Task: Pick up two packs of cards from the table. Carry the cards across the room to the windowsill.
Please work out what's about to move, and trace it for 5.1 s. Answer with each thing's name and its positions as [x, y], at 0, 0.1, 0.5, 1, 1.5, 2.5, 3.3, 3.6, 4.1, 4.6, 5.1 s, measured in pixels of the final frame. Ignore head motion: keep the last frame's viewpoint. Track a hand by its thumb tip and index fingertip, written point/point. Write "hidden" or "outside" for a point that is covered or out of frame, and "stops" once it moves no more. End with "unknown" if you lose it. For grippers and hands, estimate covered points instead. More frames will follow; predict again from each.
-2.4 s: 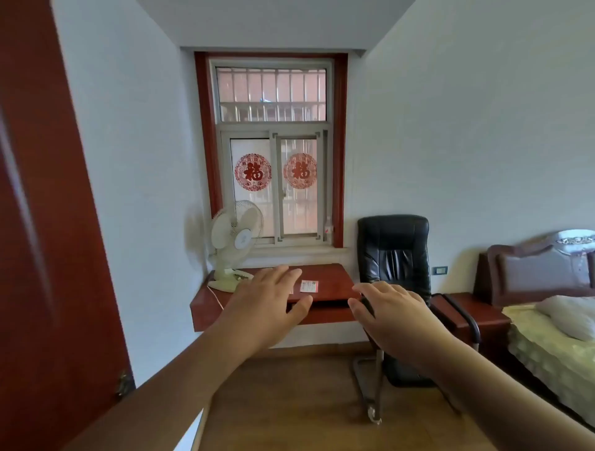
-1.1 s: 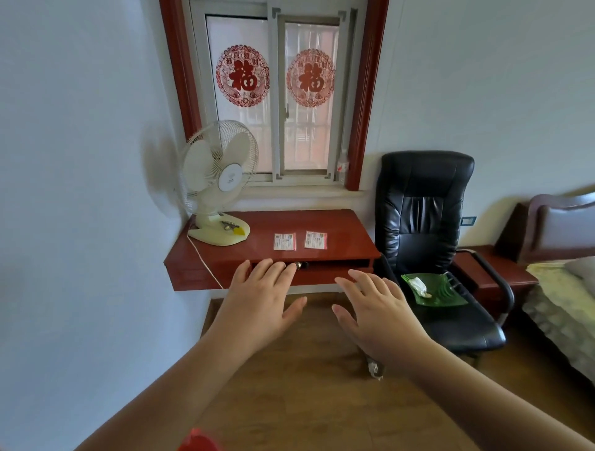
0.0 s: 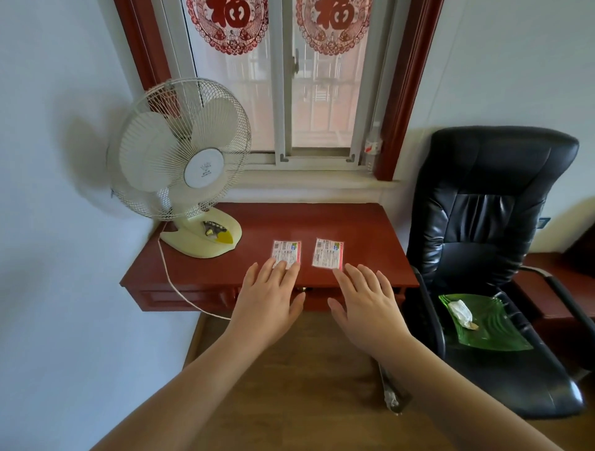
white and red card pack: [285, 254] [285, 254] [285, 254] [285, 254] [288, 258] [287, 262] [285, 251] [289, 239] [313, 238] [380, 265] [483, 342]
white and red card pack: [327, 254] [327, 254] [327, 254] [327, 254] [328, 256] [328, 262] [326, 247] [329, 243] [351, 252] [422, 302] [560, 418]
left hand: [303, 292]/[293, 264] [296, 278]/[288, 253] [299, 249]/[294, 231] [305, 242]/[301, 234] [289, 247]/[281, 245] [291, 253]/[274, 249] [285, 238]/[284, 236] [285, 219]/[290, 224] [308, 217]/[317, 221] [383, 244]/[388, 250] [495, 318]/[502, 328]
right hand: [328, 297]/[336, 267] [322, 282]/[332, 256] [318, 251]/[327, 233] [329, 233]/[333, 222] [328, 245]/[343, 241] [325, 253]/[349, 257] [327, 237]/[327, 242] [332, 230]/[330, 235] [354, 239]/[351, 247] [434, 293]/[426, 295] [591, 412]/[575, 410]

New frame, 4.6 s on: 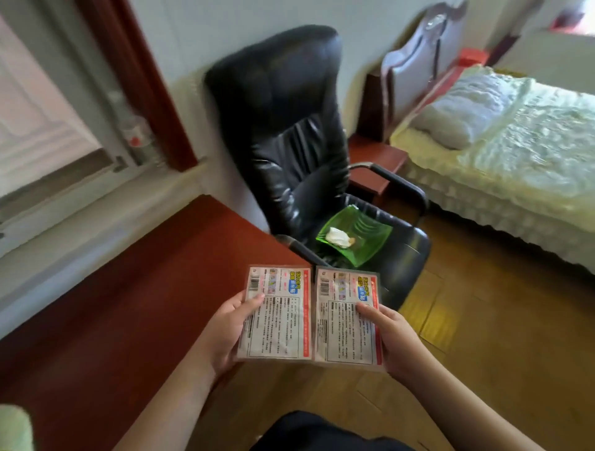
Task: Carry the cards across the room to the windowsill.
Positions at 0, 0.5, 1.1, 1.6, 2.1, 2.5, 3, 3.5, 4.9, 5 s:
white and red card pack: [276, 312] [438, 315] [543, 288] [576, 253] outside outside outside outside outside outside
white and red card pack: [347, 317] [521, 342] outside outside outside outside outside outside outside outside
left hand: [266, 298]/[275, 295] [424, 294]/[432, 296] [537, 266]/[538, 273] [578, 235]/[574, 246] outside outside outside outside outside outside
right hand: [356, 307]/[347, 310] [542, 334]/[520, 330] outside outside outside outside outside outside outside outside

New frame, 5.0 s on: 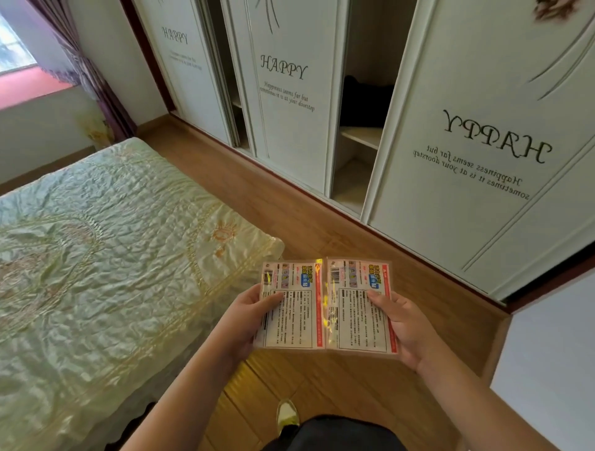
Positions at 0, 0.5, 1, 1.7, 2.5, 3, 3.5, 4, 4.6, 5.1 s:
white and red card pack: [291, 304] [278, 230] [315, 170] [302, 137] [263, 105] [256, 84] [232, 84] [190, 77] [170, 64] [156, 55]
white and red card pack: [360, 306] [341, 230] [359, 175] [338, 134] [295, 106] [282, 87] [255, 82] [213, 68] [193, 59] [179, 50]
left hand: [281, 295]/[287, 290] [271, 222]/[276, 220] [312, 159]/[312, 165] [298, 127]/[299, 132] [259, 97]/[260, 104] [253, 78]/[252, 83] [227, 78]/[226, 85] [184, 74]/[184, 75] [165, 60]/[166, 63] [151, 53]/[152, 53]
right hand: [367, 294]/[355, 292] [346, 218]/[339, 221] [363, 165]/[356, 169] [341, 124]/[336, 132] [295, 99]/[293, 105] [282, 80]/[279, 84] [254, 74]/[252, 81] [212, 59]/[210, 68] [192, 53]/[191, 59] [178, 43]/[178, 51]

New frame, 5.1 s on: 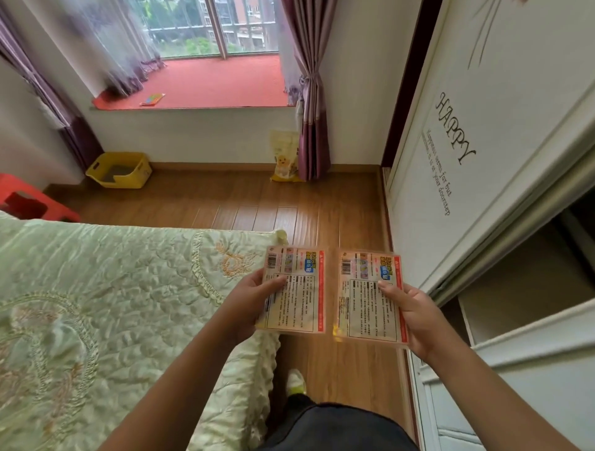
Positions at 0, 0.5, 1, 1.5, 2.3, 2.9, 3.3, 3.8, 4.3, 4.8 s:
white and red card pack: [293, 289] [272, 208] [274, 172] [290, 129] [266, 95] [240, 77] [224, 63] [203, 61] [158, 64] [136, 68]
white and red card pack: [370, 297] [330, 206] [321, 167] [332, 121] [296, 86] [269, 75] [251, 60] [228, 59] [188, 61] [162, 61]
left hand: [284, 279]/[290, 273] [266, 199]/[270, 197] [268, 164]/[271, 165] [287, 123]/[288, 126] [263, 89]/[264, 94] [237, 67]/[239, 78] [220, 58]/[221, 61] [197, 59]/[199, 57] [152, 62]/[153, 60] [130, 66]/[130, 64]
right hand: [381, 286]/[371, 283] [337, 192]/[333, 197] [327, 154]/[323, 160] [336, 110]/[332, 117] [298, 75]/[297, 85] [269, 65]/[268, 76] [251, 52]/[251, 62] [227, 52]/[226, 60] [186, 56]/[188, 61] [160, 55]/[162, 60]

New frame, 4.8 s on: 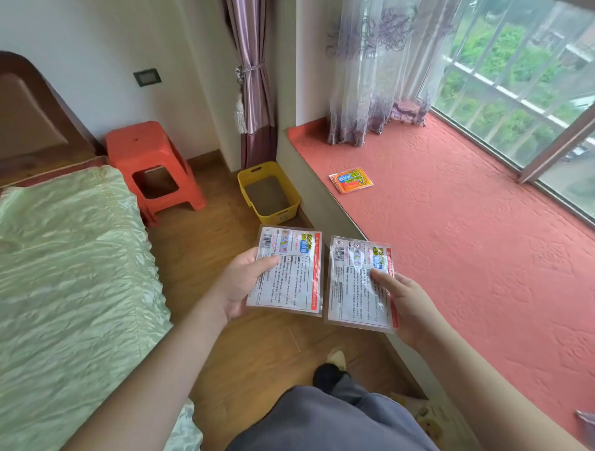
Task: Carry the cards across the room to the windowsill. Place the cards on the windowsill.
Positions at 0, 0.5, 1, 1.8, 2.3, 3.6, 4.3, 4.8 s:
white and red card pack: [286, 270] [292, 193] [270, 151] [284, 109] [328, 104] [350, 159] [351, 179] [351, 180]
white and red card pack: [360, 284] [347, 196] [318, 159] [321, 125] [355, 120] hidden hidden hidden
left hand: [278, 259]/[285, 253] [285, 184]/[291, 180] [265, 143]/[271, 140] [283, 98]/[288, 100] [326, 92]/[332, 97] [350, 153]/[348, 155] [350, 169]/[351, 172] [351, 169]/[351, 171]
right hand: [368, 271]/[363, 277] [352, 183]/[348, 191] [321, 149]/[318, 154] [325, 117]/[322, 122] [359, 114]/[355, 117] [358, 165]/[358, 159] [362, 187]/[362, 188] [364, 184]/[367, 190]

